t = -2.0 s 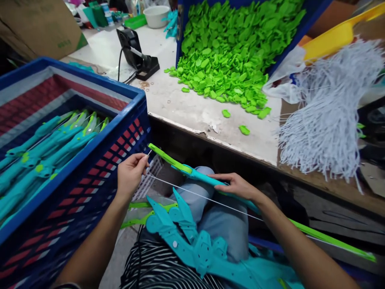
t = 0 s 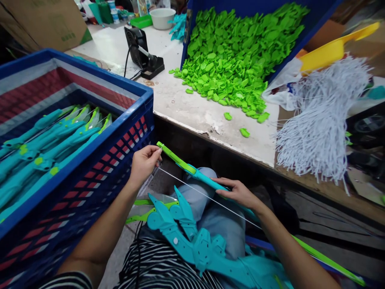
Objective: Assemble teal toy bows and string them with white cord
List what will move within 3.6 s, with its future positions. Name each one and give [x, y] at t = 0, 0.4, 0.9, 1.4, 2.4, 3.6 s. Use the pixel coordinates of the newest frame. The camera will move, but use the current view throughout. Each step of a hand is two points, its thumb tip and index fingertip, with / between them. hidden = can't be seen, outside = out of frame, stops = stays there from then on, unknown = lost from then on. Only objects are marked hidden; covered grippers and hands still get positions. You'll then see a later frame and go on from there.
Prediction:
teal toy bow with green tips: [223, 190] [222, 193] [207, 188] [199, 194] [231, 206] [234, 206]
white cord: [226, 207] [226, 210] [203, 203] [190, 186] [232, 230] [243, 246]
left hand: [163, 149]/[161, 152] [166, 149]/[163, 146] [163, 153]/[160, 150] [162, 154]/[169, 153] [161, 151]/[157, 154] [168, 160]/[164, 163]
right hand: [215, 191]/[208, 181] [212, 187]/[208, 176] [158, 150]/[161, 154] [185, 119]/[185, 124] [160, 154]/[155, 147] [165, 159]/[163, 159]

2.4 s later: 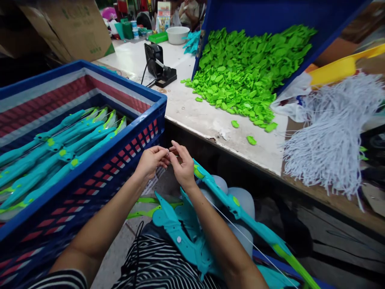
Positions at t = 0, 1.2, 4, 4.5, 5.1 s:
teal toy bow with green tips: [235, 206] [238, 207] hidden [96, 157] [96, 157]
teal toy bow with green tips: [196, 225] [196, 225] [212, 257] [221, 206] [214, 202]
teal toy bow with green tips: [202, 255] [202, 255] [197, 250] [216, 251] [216, 251]
white cord: [235, 226] [245, 243] hidden hidden hidden
small green plastic cap: [251, 140] [251, 140] [251, 140] [251, 140] [260, 141]
left hand: [172, 150]/[168, 153] [177, 158]/[173, 162] unknown
right hand: [171, 153]/[166, 146] [174, 158]/[172, 158] [212, 263]/[201, 231] [228, 223]/[220, 202] [278, 155]/[272, 153]

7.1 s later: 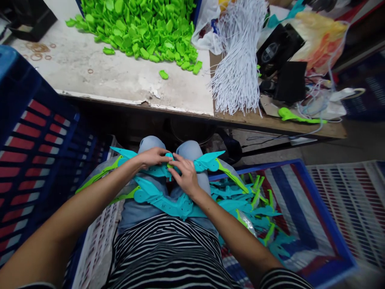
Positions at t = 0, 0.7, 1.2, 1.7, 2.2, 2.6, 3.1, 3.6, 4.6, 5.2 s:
teal toy bow with green tips: [168, 166] [168, 167] [173, 169] [171, 162] [174, 166] [172, 170] [181, 156] stops
small green plastic cap: [164, 75] [164, 75] [164, 75] [164, 75] [164, 72] [190, 98] [187, 120] [182, 157] stops
left hand: [176, 161]/[174, 160] [176, 150]/[173, 160] [178, 161]/[176, 161] [175, 160]/[176, 154] [172, 183]/[179, 156] [171, 179]/[176, 164] [189, 146]/[176, 153] [188, 146]/[176, 153] [186, 158]/[177, 155] [178, 157]/[179, 154]
right hand: [169, 167]/[168, 163] [170, 172]/[166, 167] [173, 169]/[171, 163] [173, 164]/[171, 151] [164, 73]/[163, 73] [187, 89]/[186, 90] [184, 126]/[183, 117] [180, 161]/[178, 155] [179, 164]/[179, 153] [180, 166]/[178, 153]

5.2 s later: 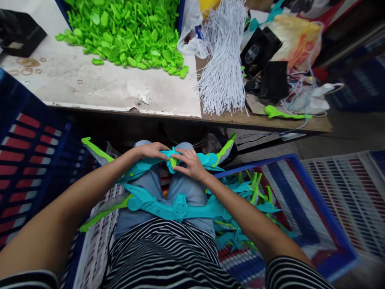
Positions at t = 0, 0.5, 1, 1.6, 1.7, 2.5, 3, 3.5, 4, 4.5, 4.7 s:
teal toy bow with green tips: [180, 207] [180, 207] [180, 207] [180, 207] [180, 207] [193, 219] [203, 222] [192, 213] [191, 212] [170, 187] [168, 181]
small green plastic cap: [184, 71] [184, 71] [184, 71] [184, 71] [184, 71] [203, 142] [184, 204] [179, 203] hidden hidden hidden
left hand: [170, 160]/[171, 157] [171, 159]/[171, 157] [176, 160]/[170, 156] [160, 173]/[172, 166] [162, 180]/[171, 171] [174, 228]/[184, 193] [185, 197]/[178, 196] [185, 200]/[176, 196] [179, 201]/[178, 191] [167, 205]/[177, 189] [168, 203]/[177, 188]
right hand: [172, 168]/[170, 155] [172, 168]/[172, 158] [170, 166]/[172, 145] [186, 97]/[183, 96] [185, 86]/[183, 83] [203, 144]/[201, 141] [186, 213]/[182, 205] [178, 204]/[179, 192] [184, 197]/[181, 184] [171, 71]/[175, 68] [171, 69]/[172, 67]

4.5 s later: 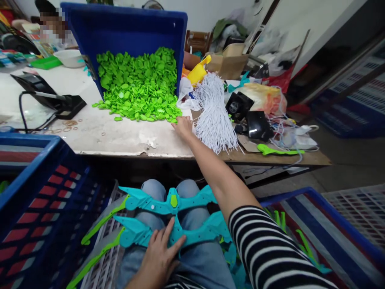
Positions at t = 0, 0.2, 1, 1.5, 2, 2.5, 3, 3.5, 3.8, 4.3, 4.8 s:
teal toy bow with green tips: [176, 234] [176, 234] [175, 235] [174, 235] [174, 236] [173, 231] [167, 237] [165, 237] [170, 240] [169, 238] [165, 237]
white cord: hidden hidden hidden hidden hidden hidden hidden hidden [239, 166] [234, 176] [224, 174]
white cord: hidden hidden hidden hidden hidden hidden hidden hidden [253, 178] [265, 187] [256, 182]
small green plastic cap: [173, 120] [171, 120] [173, 144] [178, 224] [174, 235] [173, 237] [168, 239] [166, 238] [171, 242] [169, 239] [166, 238]
left hand: [173, 260]/[183, 236] [174, 257]/[184, 235] [171, 236]/[172, 218] [175, 226]/[168, 232] [177, 229]/[168, 233] [176, 233]/[173, 229] [174, 232]/[170, 230] [168, 231]/[166, 222] [184, 239]/[180, 227] [249, 268]/[248, 275] [252, 259]/[254, 260]
right hand: [172, 123]/[175, 121] [172, 121]/[173, 119] [171, 143]/[172, 135] [177, 232]/[174, 223] [174, 245]/[170, 239] [169, 245]/[171, 218] [240, 158]/[237, 157] [246, 156]/[243, 154] [267, 233]/[268, 234] [275, 267]/[270, 267] [267, 264]/[259, 261]

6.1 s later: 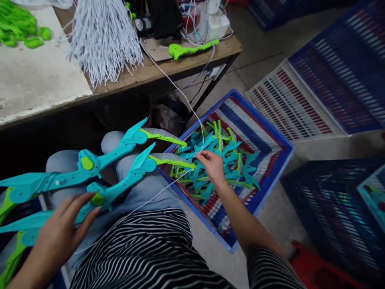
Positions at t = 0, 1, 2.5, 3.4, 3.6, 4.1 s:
teal toy bow with green tips: [88, 165] [86, 165] [96, 161] [94, 153] stops
white cord: [183, 95] [186, 86] [94, 170] [17, 201] [10, 192] [15, 189]
left hand: [102, 211]/[101, 193] [177, 152]/[180, 150] outside outside outside outside
right hand: [195, 154]/[196, 156] [186, 146]/[185, 149] [180, 144]/[185, 132] [71, 164]/[65, 158] [70, 164]/[64, 157] [69, 166]/[65, 158]

